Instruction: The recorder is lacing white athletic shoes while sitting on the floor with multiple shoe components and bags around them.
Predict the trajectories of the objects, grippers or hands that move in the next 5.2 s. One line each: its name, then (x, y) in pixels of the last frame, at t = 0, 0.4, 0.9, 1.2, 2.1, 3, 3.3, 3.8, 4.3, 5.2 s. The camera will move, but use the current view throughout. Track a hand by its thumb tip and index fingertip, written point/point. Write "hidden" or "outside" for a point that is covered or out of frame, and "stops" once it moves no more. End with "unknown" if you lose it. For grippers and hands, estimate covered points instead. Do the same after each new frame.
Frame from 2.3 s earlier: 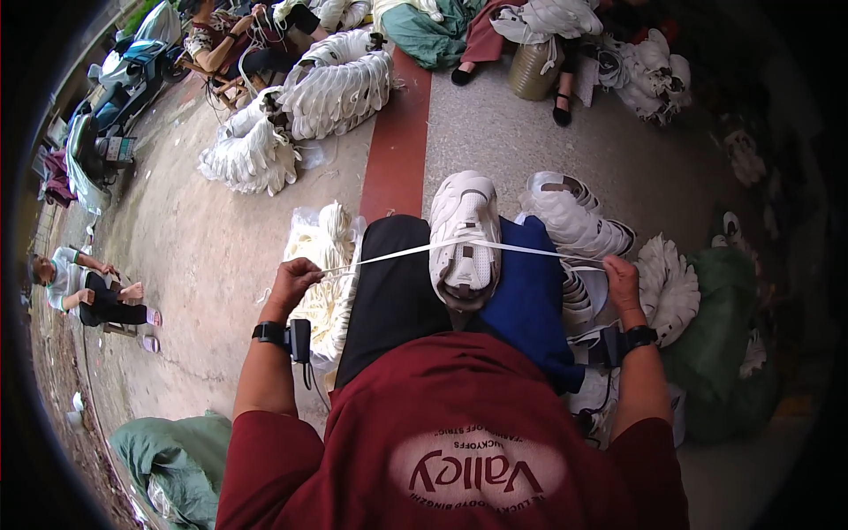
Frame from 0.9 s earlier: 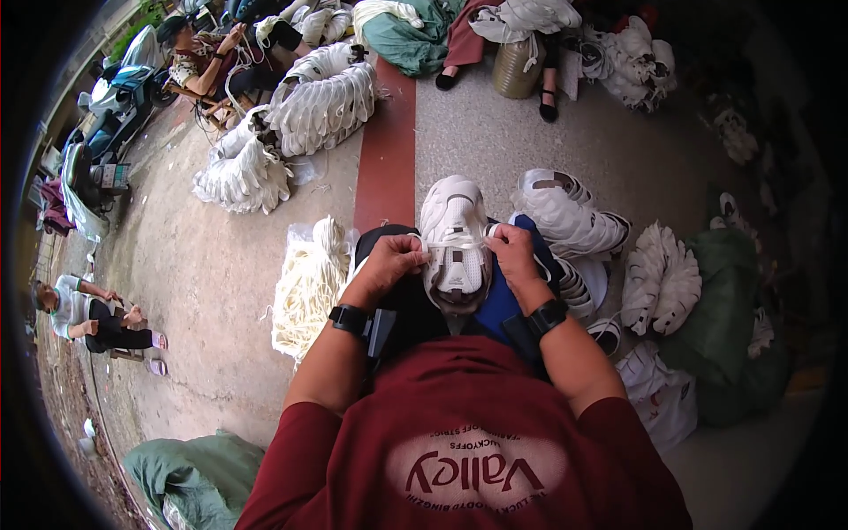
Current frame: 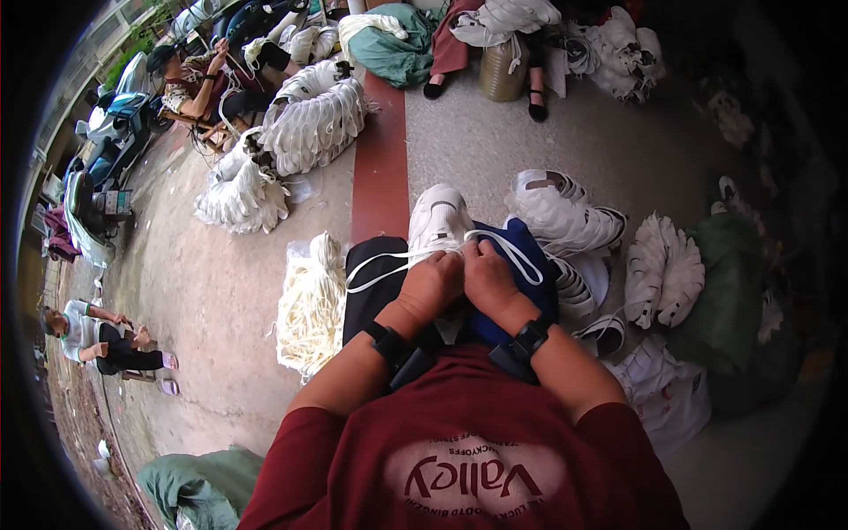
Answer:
white athletic shoe upper: (443, 235) (445, 233) (441, 248) (432, 250) (441, 243) (442, 248) (445, 238) (439, 246) (447, 244) (447, 247)
white shoelace: (445, 245) (449, 239) (440, 243) (430, 238) (437, 239) (443, 243) (466, 240) (438, 240) (447, 236) (454, 240)
left hand: (457, 276)/(454, 269) (456, 262)/(454, 256) (408, 263)/(403, 261) (360, 239)/(362, 240) (430, 242)/(424, 242) (425, 256)/(426, 251) (456, 253)/(458, 238) (430, 250)/(429, 250) (442, 262)/(434, 263) (430, 262)/(427, 262)
right hand: (468, 260)/(472, 255) (471, 248)/(469, 245) (470, 248)/(472, 247) (445, 252)/(442, 247) (448, 251)/(439, 242) (482, 251)/(480, 251) (492, 235)/(492, 236) (458, 253)/(455, 251) (463, 238)/(463, 243) (493, 249)/(493, 257)

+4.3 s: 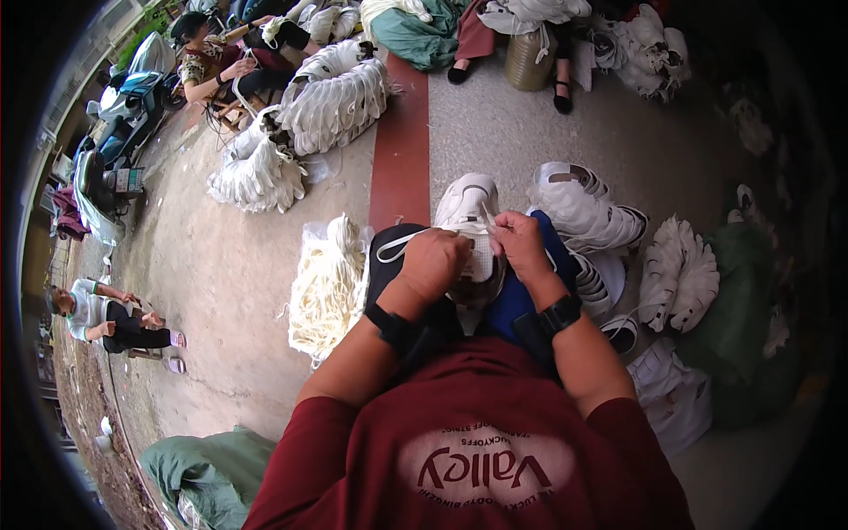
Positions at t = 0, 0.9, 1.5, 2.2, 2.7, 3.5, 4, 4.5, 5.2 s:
left hand: (466, 253)/(458, 253) (453, 252)/(450, 252) (456, 248)/(458, 246) (458, 240)/(461, 236) (469, 247)/(469, 245) (412, 210)/(411, 213) (412, 209)/(416, 214) (412, 211)/(414, 215) (464, 288)/(465, 291)
right hand: (490, 229)/(489, 235) (519, 242)/(518, 251) (517, 244)/(516, 253) (517, 245)/(515, 252) (517, 244)/(515, 252) (483, 246)/(484, 246) stops

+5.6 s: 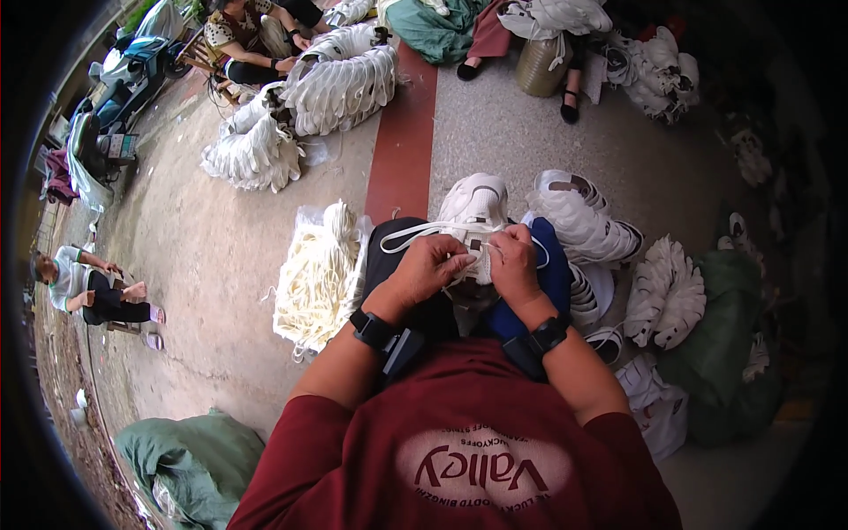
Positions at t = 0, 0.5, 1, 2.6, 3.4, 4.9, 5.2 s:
left hand: (469, 263)/(463, 264) (464, 257)/(460, 254) (467, 232)/(460, 233) (453, 219)/(454, 225) (433, 226)/(426, 227) (464, 224)/(452, 235) (459, 233)/(445, 242)
right hand: (491, 248)/(491, 248) (479, 251)/(478, 244) (482, 250)/(484, 240) (493, 247)/(493, 238) (507, 239)/(513, 242) (495, 228)/(505, 236) (503, 228)/(512, 229)

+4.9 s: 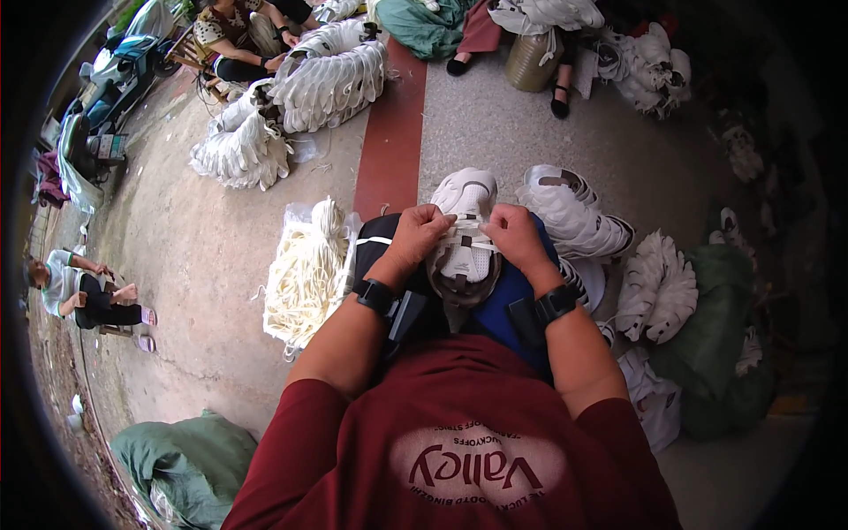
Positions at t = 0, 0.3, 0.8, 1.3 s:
left hand: (453, 218)/(442, 230) (449, 227)/(435, 236) (387, 218)/(377, 220) (443, 243)/(434, 237)
right hand: (485, 222)/(495, 230) (494, 222)/(502, 223) (558, 242)/(566, 237) (494, 241)/(498, 235)

